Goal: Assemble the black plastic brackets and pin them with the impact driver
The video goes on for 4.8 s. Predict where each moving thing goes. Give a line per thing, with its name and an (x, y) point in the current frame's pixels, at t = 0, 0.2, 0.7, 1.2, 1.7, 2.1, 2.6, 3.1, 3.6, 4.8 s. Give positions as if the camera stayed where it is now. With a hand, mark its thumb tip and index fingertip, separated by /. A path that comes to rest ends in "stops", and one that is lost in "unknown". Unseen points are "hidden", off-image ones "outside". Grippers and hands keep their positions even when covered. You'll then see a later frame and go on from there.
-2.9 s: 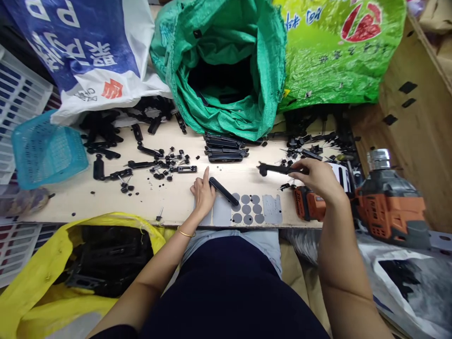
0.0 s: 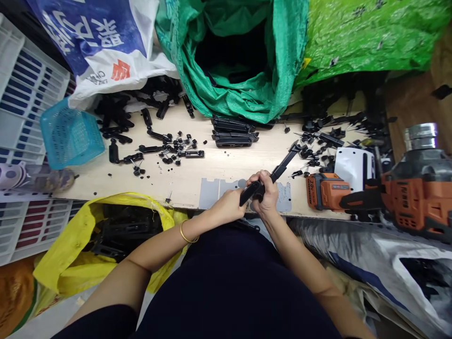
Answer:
black plastic bracket body: (249, 193) (250, 182) (246, 177) (246, 175) (245, 169) (245, 169) (245, 169) (245, 169) (246, 171) (234, 172)
black forked bracket arm: (280, 169) (280, 166) (279, 175) (283, 170) (275, 186) stops
black-headed metal pin: hidden hidden hidden hidden (289, 133) (306, 144) (302, 145) (298, 146) (268, 170) hidden
black-headed metal pin: hidden hidden hidden hidden hidden (198, 142) (218, 159) (225, 157) (226, 164) hidden
left hand: (245, 203)/(248, 201) (247, 193)/(248, 192) (241, 181)/(246, 174) (242, 179)/(246, 173) (222, 154)/(229, 149) (196, 147)/(199, 147) (219, 154)/(217, 155) (227, 159)/(225, 158) (227, 166)/(228, 164) (237, 182)/(228, 166)
right hand: (262, 168)/(256, 178) (266, 164)/(259, 174) (253, 184)/(252, 173) (260, 175)/(258, 168) (288, 136)/(287, 131) (310, 144)/(305, 142) (312, 146)/(311, 140) (296, 148)/(296, 142) (273, 171)/(265, 169) (241, 173)/(231, 155)

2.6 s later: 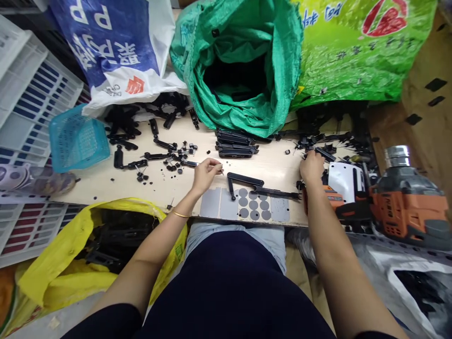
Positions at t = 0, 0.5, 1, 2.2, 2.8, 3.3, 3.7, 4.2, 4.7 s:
black plastic bracket body: (245, 179) (245, 179) (246, 181) (235, 181) (237, 177) (252, 183) (258, 206) (252, 207) (241, 218)
black forked bracket arm: (276, 193) (276, 193) (276, 193) (276, 193) (276, 193) (276, 193) (293, 203) (286, 181) (278, 190)
black-headed metal pin: (297, 159) (294, 159) (266, 181) hidden hidden hidden hidden hidden hidden
left hand: (222, 165)/(220, 165) (228, 169)/(227, 168) (229, 175)/(230, 174) (237, 192)/(228, 176) (235, 187)/(230, 172) (240, 182)/(246, 173) (249, 211)/(247, 208) (260, 220)/(252, 220) (249, 196)/(260, 206)
right hand: (306, 160)/(304, 154) (292, 161)/(292, 156) (272, 182)/(264, 179) (241, 183)/(233, 166) (245, 183)/(235, 167) (255, 209)/(249, 204) (286, 195)/(276, 200) (271, 180)/(264, 191) (261, 189)/(253, 200)

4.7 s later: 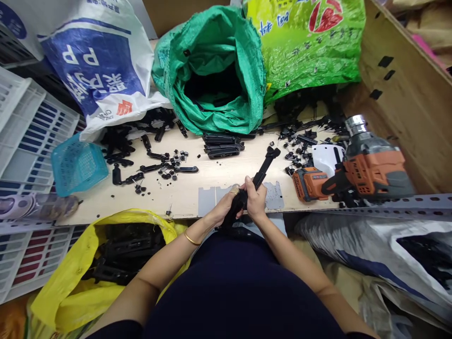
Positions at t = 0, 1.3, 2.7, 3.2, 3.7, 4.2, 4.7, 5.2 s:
black plastic bracket body: (235, 207) (230, 199) (229, 168) stops
black forked bracket arm: (261, 173) (246, 198) (230, 165) stops
black plastic bracket body: hidden hidden (271, 127) (266, 139) (268, 187) (261, 177) (251, 186) (238, 188)
short black ball-end link: (187, 169) (187, 169) (187, 169) (187, 169) (190, 169) (204, 182) (224, 193) (234, 189)
left hand: (238, 184)/(252, 194) (223, 207)/(226, 197) (236, 176)/(237, 162) (238, 173)/(238, 158) (181, 174)/(185, 166) (203, 184)/(202, 182) (224, 194)/(221, 189) (232, 190)/(231, 184)
right hand: (247, 176)/(242, 188) (256, 201)/(256, 196) (259, 144)/(259, 137) (275, 137)/(279, 136) (278, 192)/(282, 194) (261, 171)/(269, 155) (251, 191)/(255, 181) (238, 193)/(235, 185)

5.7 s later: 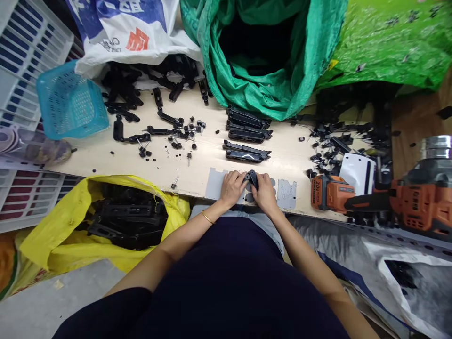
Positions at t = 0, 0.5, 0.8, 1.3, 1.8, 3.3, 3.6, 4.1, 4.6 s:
black plastic bracket body: (254, 180) (255, 180) (254, 180) (253, 179) (253, 179) (261, 194) (266, 176) (267, 192) (268, 205)
short black ball-end link: (246, 177) (246, 175) (245, 175) hidden hidden hidden (247, 201) (261, 229) (267, 240)
black forked bracket arm: hidden hidden hidden hidden hidden (336, 175) (367, 203) (368, 198) (338, 198)
left hand: (246, 180)/(246, 173) (247, 178)/(248, 172) (247, 179)/(249, 173) (246, 173)/(250, 167) (248, 177)/(249, 170) (254, 191)/(266, 183) (265, 181)/(264, 175) (264, 196)/(265, 190) (266, 210)/(266, 198)
right hand: (253, 185)/(251, 174) (253, 185)/(251, 173) (253, 185)/(250, 173) (253, 186)/(250, 171) (253, 187)/(249, 171) (305, 174)/(297, 177) (321, 172)/(301, 179) (305, 165)/(292, 179) (289, 171)/(275, 187)

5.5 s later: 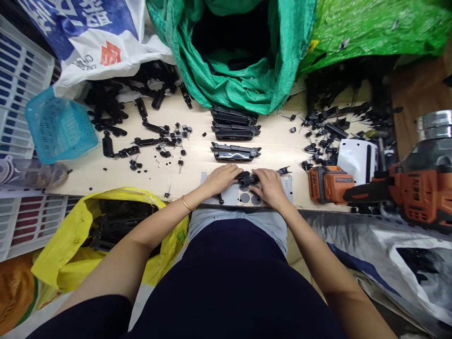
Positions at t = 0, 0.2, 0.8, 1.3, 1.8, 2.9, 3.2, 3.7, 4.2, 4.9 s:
black plastic bracket body: (242, 177) (244, 177) (239, 175) (232, 172) (232, 172) (232, 173) (239, 174) (241, 174) (241, 194) (243, 199)
short black ball-end link: (220, 197) (220, 197) (215, 188) (216, 184) (216, 179) (217, 185) (221, 190) (221, 191) (244, 226) (245, 233)
black forked bracket arm: (272, 173) (274, 171) (264, 186) (264, 186) (264, 186) (264, 186) (264, 186) (275, 185) (278, 170) (274, 169)
black-headed metal pin: hidden hidden (308, 134) (292, 152) (258, 170) (252, 171) (255, 171) hidden hidden hidden
black-headed metal pin: (180, 164) (180, 164) (180, 164) (180, 164) (196, 158) (215, 167) hidden hidden hidden hidden
left hand: (238, 180)/(243, 173) (238, 177)/(243, 173) (237, 175)/(245, 170) (220, 167)/(223, 156) (201, 160)/(196, 154) (217, 172)/(218, 167) (232, 176)/(232, 169) (231, 175)/(233, 169) (239, 200)/(237, 195) (245, 206)/(244, 208)
right hand: (253, 185)/(253, 175) (249, 182)/(247, 174) (306, 136)/(309, 130) (293, 144)/(294, 143) (257, 168)/(257, 166) (251, 172)/(249, 168) (252, 172)/(250, 169) (258, 177)/(257, 166) (276, 161)/(257, 172) (257, 163)/(250, 179)

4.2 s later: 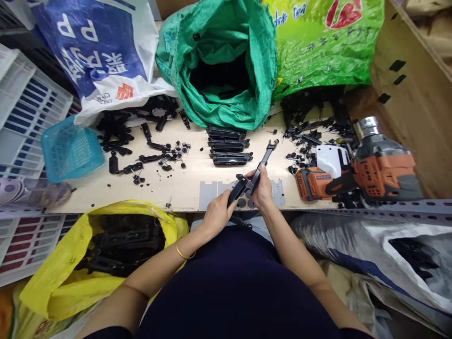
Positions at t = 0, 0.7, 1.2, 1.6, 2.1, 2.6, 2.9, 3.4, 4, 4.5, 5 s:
black plastic bracket body: (236, 192) (238, 196) (239, 192) (235, 198) (235, 197) (237, 200) (242, 195) (238, 179) (247, 202) (244, 214) (241, 183)
black forked bracket arm: (262, 165) (259, 164) (262, 161) (267, 163) (263, 162) (261, 159) (273, 157) (267, 158) (263, 205) (256, 214) (252, 175)
left hand: (235, 201)/(233, 198) (241, 206)/(240, 208) (247, 201)/(241, 204) (234, 178)/(243, 198) (228, 182)/(243, 194) (231, 189)/(245, 184) (241, 188)/(247, 179) (242, 187)/(241, 172) (242, 211)/(239, 198) (238, 222)/(233, 212) (245, 196)/(249, 183)
right hand: (262, 163)/(249, 175) (247, 166)/(242, 181) (248, 165)/(246, 180) (251, 168)/(242, 181) (246, 168)/(239, 183) (242, 169)/(241, 186) (257, 163)/(253, 178) (270, 159)/(276, 156) (258, 213)/(267, 210) (251, 226)/(262, 226) (247, 205)/(236, 201)

